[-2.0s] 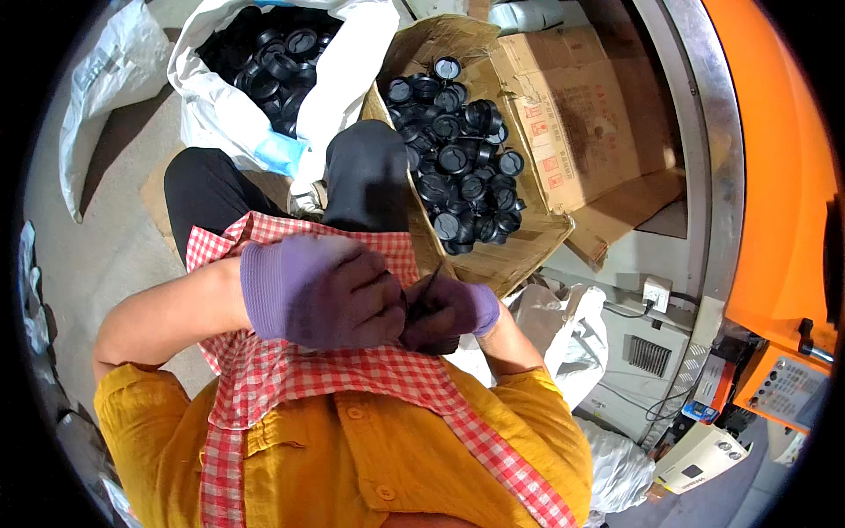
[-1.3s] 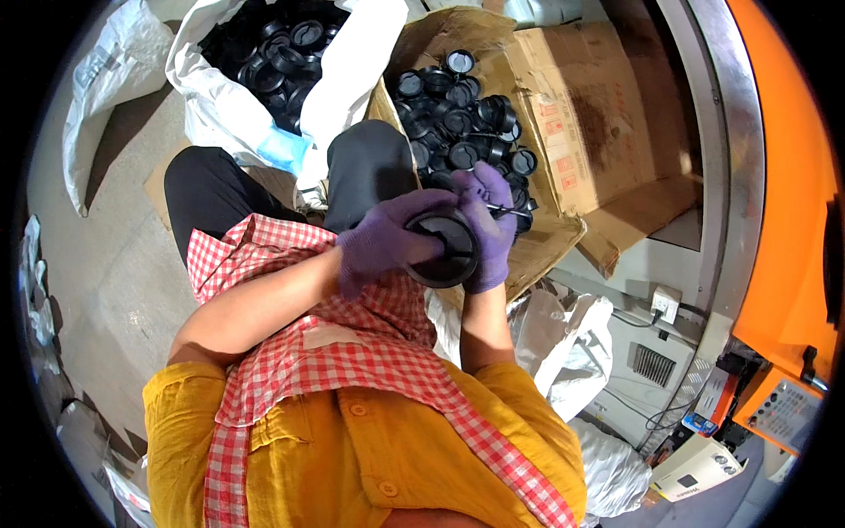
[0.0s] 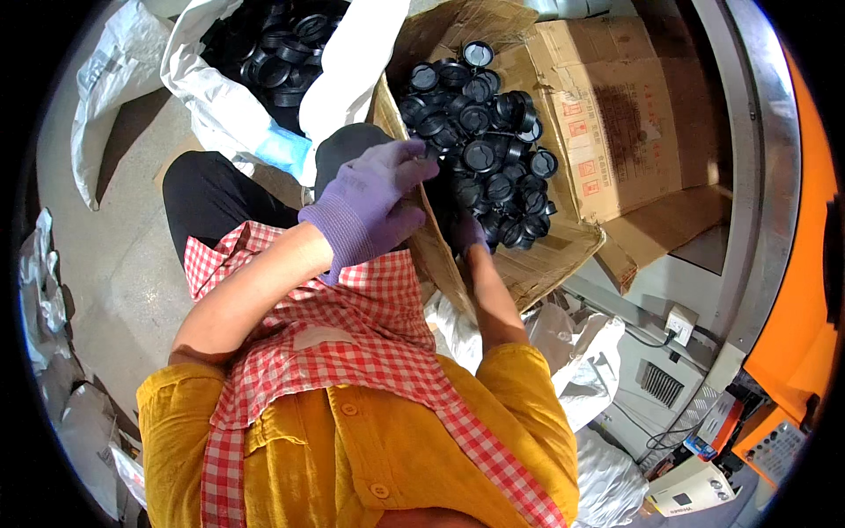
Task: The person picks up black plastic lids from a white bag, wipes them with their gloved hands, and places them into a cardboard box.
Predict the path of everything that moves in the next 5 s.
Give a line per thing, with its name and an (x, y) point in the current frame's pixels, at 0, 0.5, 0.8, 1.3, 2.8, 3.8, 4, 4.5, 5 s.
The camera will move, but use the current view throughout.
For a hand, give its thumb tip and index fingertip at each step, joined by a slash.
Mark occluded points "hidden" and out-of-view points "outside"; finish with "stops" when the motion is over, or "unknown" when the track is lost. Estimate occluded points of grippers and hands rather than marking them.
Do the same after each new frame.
pair of black plastic lids: hidden (466, 200) (409, 254) (373, 276) (438, 267) hidden hidden hidden hidden
pair of black plastic lids: hidden hidden hidden hidden hidden (469, 131) (457, 132) (468, 156) (470, 158)
thin black plastic sprues: hidden hidden hidden hidden (482, 223) hidden hidden (491, 254) (622, 383)
left hand: (405, 212)/(431, 168) (449, 257)/(449, 186) (378, 276)/(417, 243) (360, 268)/(382, 242) (422, 272)/(447, 245) (418, 158)/(425, 142) (421, 160)/(430, 128) (438, 182)/(451, 167) (446, 173)/(458, 152)
right hand: (448, 216)/(451, 206) (447, 226)/(450, 206) (458, 238)/(460, 207) (403, 288)/(401, 277) (452, 205)/(450, 197) (451, 148)/(456, 152) (453, 148)/(443, 151) (484, 221)/(475, 204) (625, 372)/(634, 368)

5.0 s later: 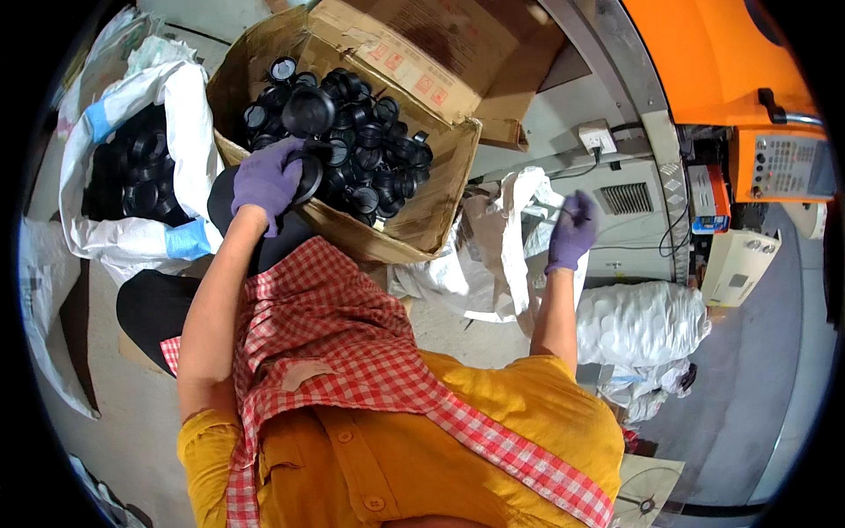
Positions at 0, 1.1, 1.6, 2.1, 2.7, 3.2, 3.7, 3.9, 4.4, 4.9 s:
pair of black plastic lids: (306, 139) (316, 264) (279, 235) (278, 225) hidden hidden hidden hidden hidden hidden
pair of black plastic lids: hidden hidden hidden hidden (294, 152) (240, 200) (271, 341) (265, 351) (282, 229) (285, 232)
thin black plastic sprues: hidden hidden hidden hidden hidden (296, 198) (297, 288) (289, 287) (334, 161) hidden
left hand: (297, 162)/(297, 143) (297, 286)/(302, 259) (250, 238)/(252, 186) (263, 234)/(274, 191) (210, 215)/(180, 172) (229, 204)/(235, 177) (235, 356)/(245, 329) (226, 364)/(235, 339) (269, 231)/(264, 180) (275, 250)/(303, 207)
right hand: (569, 198)/(575, 190) (326, 280)/(331, 271) (307, 177)/(314, 194) (283, 163)/(264, 154) (300, 155)/(303, 149) (272, 215)/(261, 176) (312, 345)/(312, 347) (319, 344)/(318, 345) (284, 159)/(268, 166) (339, 142)/(336, 130)

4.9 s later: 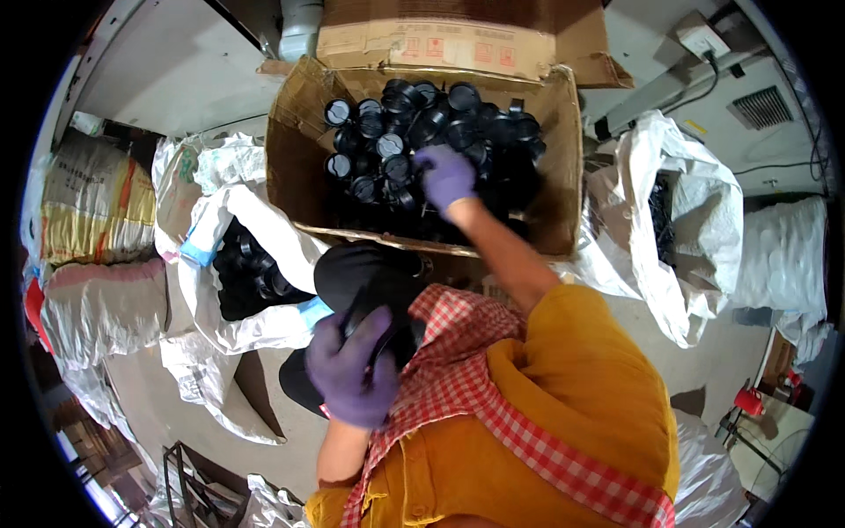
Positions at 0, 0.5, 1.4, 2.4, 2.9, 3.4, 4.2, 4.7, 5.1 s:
pair of black plastic lids: hidden (475, 142) (356, 318) (389, 305) (300, 349) hidden hidden hidden hidden
pair of black plastic lids: hidden hidden hidden hidden hidden (501, 144) (375, 341) (335, 416) (367, 327)
thin black plastic sprues: hidden hidden (398, 319) (398, 241) hidden hidden (408, 319) (399, 287) (391, 253)
left hand: (373, 351)/(380, 313) (306, 315)/(280, 288) (352, 354)/(329, 301) (387, 345)/(367, 313) (311, 347)/(282, 319) (326, 319)/(298, 288) (371, 349)/(360, 310) (341, 425)/(348, 415) (374, 342)/(357, 294)
right hand: (427, 168)/(416, 158) (479, 139)/(476, 133) (388, 343)/(375, 322) (377, 258)/(360, 250) (480, 159)/(480, 156) (502, 155)/(508, 147) (411, 352)/(403, 322) (461, 363)/(465, 356) (358, 282)/(353, 275)

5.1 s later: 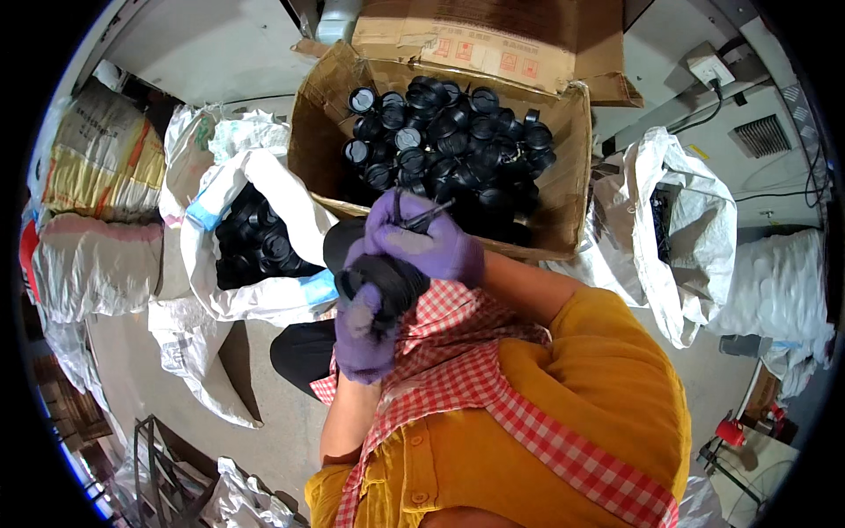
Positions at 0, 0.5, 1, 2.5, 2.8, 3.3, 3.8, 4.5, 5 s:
pair of black plastic lids: (383, 285) (332, 310) hidden hidden hidden hidden hidden hidden hidden
pair of black plastic lids: hidden hidden hidden (363, 271) (375, 328) (363, 378) (375, 295) (262, 237) hidden
thin black plastic sprues: (417, 215) (488, 162) hidden (441, 231) (422, 314) (435, 335) (416, 238) hidden hidden
left hand: (388, 301)/(376, 254) (341, 309)/(329, 275) (303, 300)/(275, 274) (320, 309)/(332, 257) (350, 348)/(368, 298) (334, 385)/(340, 370) (383, 312)/(375, 269) (276, 266)/(240, 228) (319, 297)/(302, 266)
right hand: (381, 239)/(376, 232) (470, 168)/(470, 165) (501, 163)/(511, 156) (406, 246)/(395, 223) (409, 318)/(385, 306) (447, 359)/(446, 353) (370, 252)/(367, 244) (484, 162)/(485, 161) (502, 152)/(505, 147)

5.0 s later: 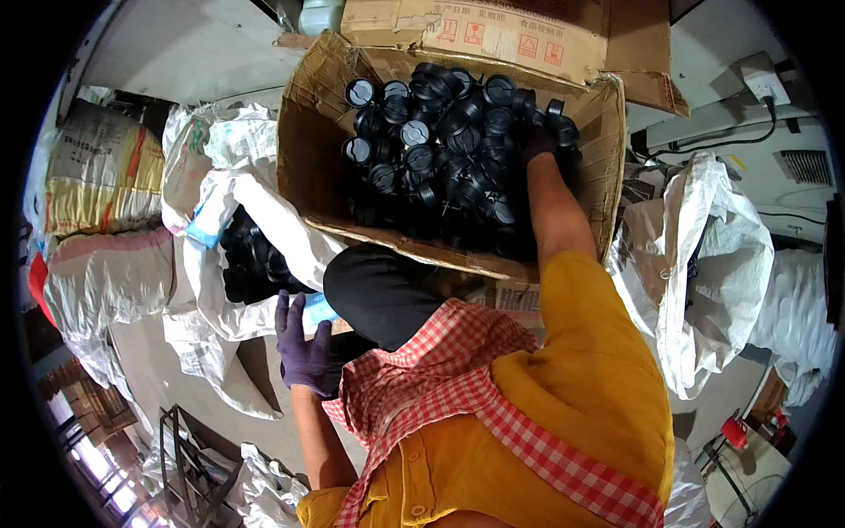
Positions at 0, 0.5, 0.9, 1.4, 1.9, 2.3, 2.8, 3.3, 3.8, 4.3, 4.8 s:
pair of black plastic lids: hidden (476, 121) (349, 332) (381, 428) (374, 393) (418, 376) hidden hidden hidden hidden hidden
pair of black plastic lids: hidden hidden hidden hidden hidden hidden hidden hidden hidden (463, 185) (402, 334)
thin black plastic sprues: hidden hidden (409, 338) (403, 386) (413, 341) (422, 301) (770, 259) hidden hidden hidden hidden
left hand: (323, 327)/(302, 298) (319, 317)/(297, 284) (347, 344)/(342, 300) (360, 432)/(370, 420) (375, 394)/(369, 367) (405, 396)/(403, 379) (287, 300)/(236, 281) (353, 256)/(332, 235) (353, 254)/(339, 236) (358, 259)/(343, 240) (370, 359)/(393, 310)
right hand: (521, 143)/(525, 136) (496, 134)/(494, 136) (396, 323)/(369, 300) (414, 414)/(411, 401) (365, 374)/(360, 364) (412, 285)/(413, 285) (735, 229)/(747, 215) (579, 219)/(579, 192) (504, 197)/(520, 187) (450, 205)/(470, 185) (428, 302)/(416, 290)

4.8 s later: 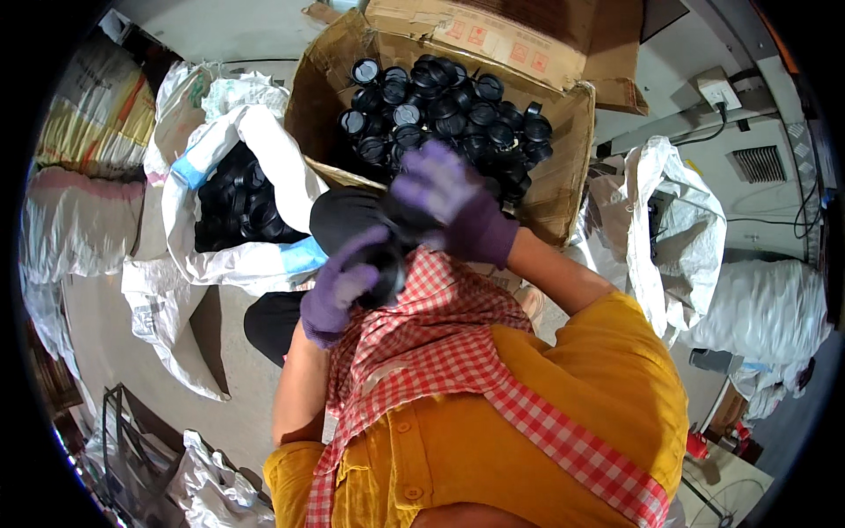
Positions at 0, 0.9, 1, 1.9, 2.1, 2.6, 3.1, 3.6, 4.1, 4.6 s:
pair of black plastic lids: (393, 251) (371, 255) (374, 248) hidden hidden hidden hidden hidden hidden hidden
pair of black plastic lids: hidden hidden hidden (462, 190) (459, 189) (432, 185) (373, 259) (400, 352) (381, 242) (385, 268)
thin black plastic sprues: hidden (442, 193) (429, 198) hidden hidden (466, 167) (411, 249) (413, 299) (428, 170) hidden
left hand: (363, 264)/(386, 232) (372, 283)/(367, 240) (383, 272)/(376, 232) (352, 234)/(335, 197) (381, 240)/(372, 201) (394, 254)/(372, 203) (353, 283)/(351, 238) (346, 348)/(353, 313) (371, 290)/(355, 264) (345, 262)/(340, 218)
right hand: (420, 226)/(413, 207) (375, 208)/(373, 220) (378, 195)/(368, 195) (472, 195)/(471, 191) (468, 191)/(469, 187) (438, 181)/(436, 178) (401, 252)/(385, 231) (430, 335)/(430, 335) (371, 194)/(365, 196) (430, 154)/(423, 144)

